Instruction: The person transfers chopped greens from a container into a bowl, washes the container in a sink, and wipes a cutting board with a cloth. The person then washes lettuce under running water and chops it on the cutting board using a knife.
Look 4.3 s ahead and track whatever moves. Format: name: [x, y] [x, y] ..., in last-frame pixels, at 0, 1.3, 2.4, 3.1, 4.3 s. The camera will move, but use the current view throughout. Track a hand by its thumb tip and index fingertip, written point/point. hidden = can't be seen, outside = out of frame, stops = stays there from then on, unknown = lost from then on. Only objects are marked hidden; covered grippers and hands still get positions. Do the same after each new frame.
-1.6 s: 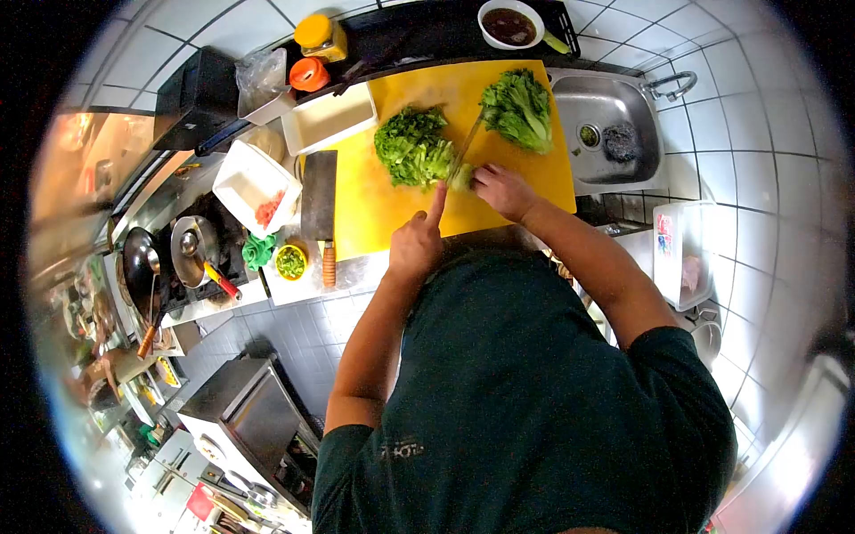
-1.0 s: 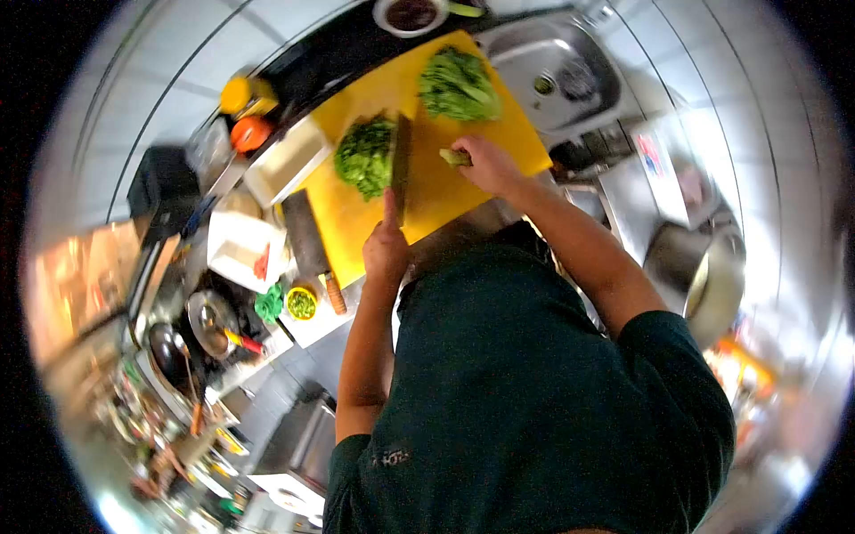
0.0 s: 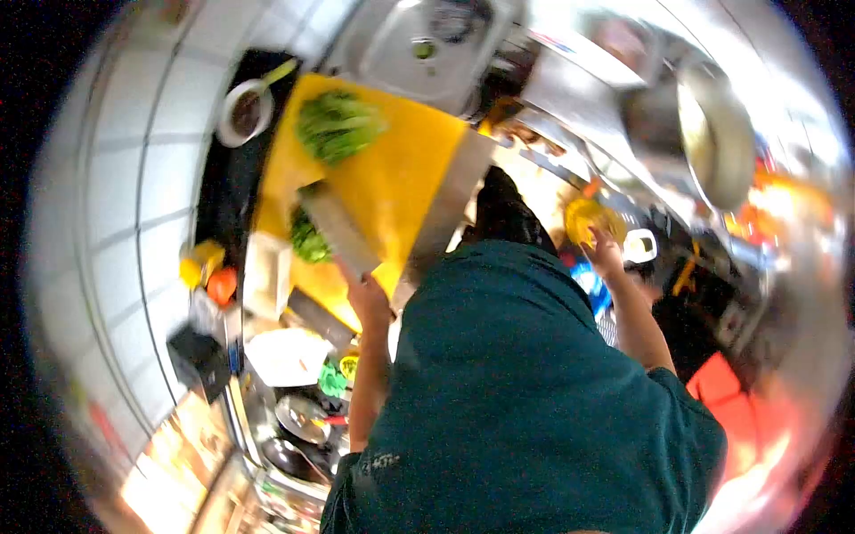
steel cleaver: [339, 231] [327, 227] [308, 192] [308, 179] [341, 185]
head of green lettuce: [338, 125] [340, 185] [346, 186] [348, 186] [359, 177]
left hand: [365, 275]/[333, 258] [376, 272]/[336, 256] [358, 254]/[323, 224] [358, 255]/[324, 221] [374, 247]/[344, 213]
right hand: [581, 244]/[590, 226] [375, 202]/[349, 184] [368, 193]/[364, 191] [378, 194]/[373, 190] [386, 190]/[382, 186]

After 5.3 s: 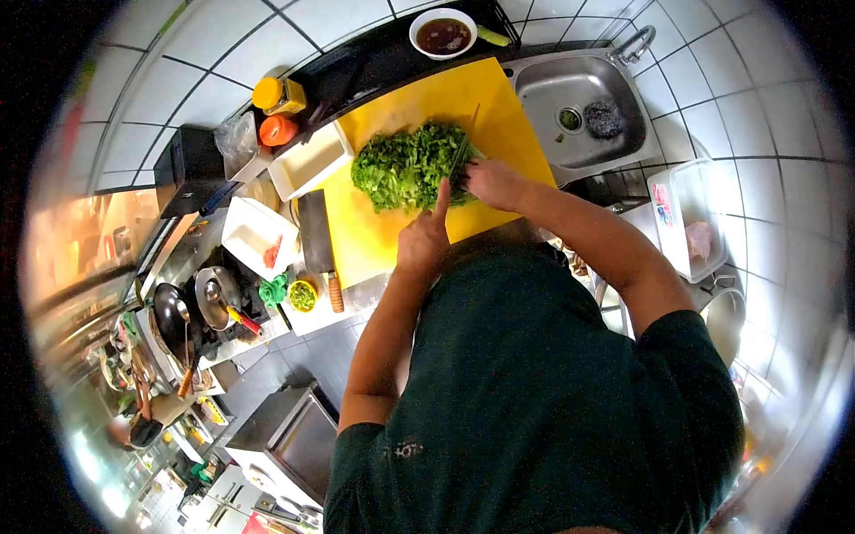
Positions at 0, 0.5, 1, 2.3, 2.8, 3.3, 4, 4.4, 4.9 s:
steel cleaver: [462, 147] [467, 154] [476, 157] [466, 138] [472, 143] [454, 133] [464, 132] [464, 130] [465, 144]
right hand: [472, 190]/[472, 185] [473, 190]/[473, 187] [478, 197]/[476, 192] [491, 181]/[480, 166] [492, 178]/[482, 165] [481, 189]/[485, 174] [475, 189]/[478, 177] stops

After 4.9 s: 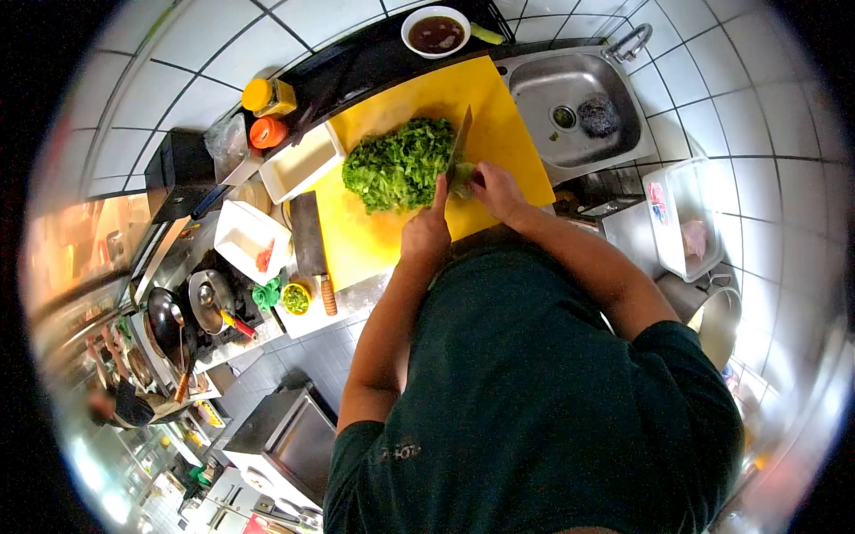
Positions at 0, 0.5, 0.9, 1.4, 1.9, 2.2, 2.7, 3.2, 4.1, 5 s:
steel cleaver: [458, 144] [454, 149] [461, 136] [446, 156] [453, 159] [469, 144] [462, 148] [458, 138] [468, 145] [467, 146]
head of green lettuce: [464, 179] [467, 180] [471, 169] [480, 161] [479, 159] [474, 162] [473, 163] [472, 158] stops
right hand: [470, 183]/[473, 174] [474, 183]/[480, 173] [474, 180]/[483, 158] [488, 174]/[480, 149] [492, 169]/[487, 155] [489, 170]/[482, 160] [493, 170]/[483, 163] [482, 165]/[488, 161] [492, 155]/[490, 157] [477, 165]/[489, 160]

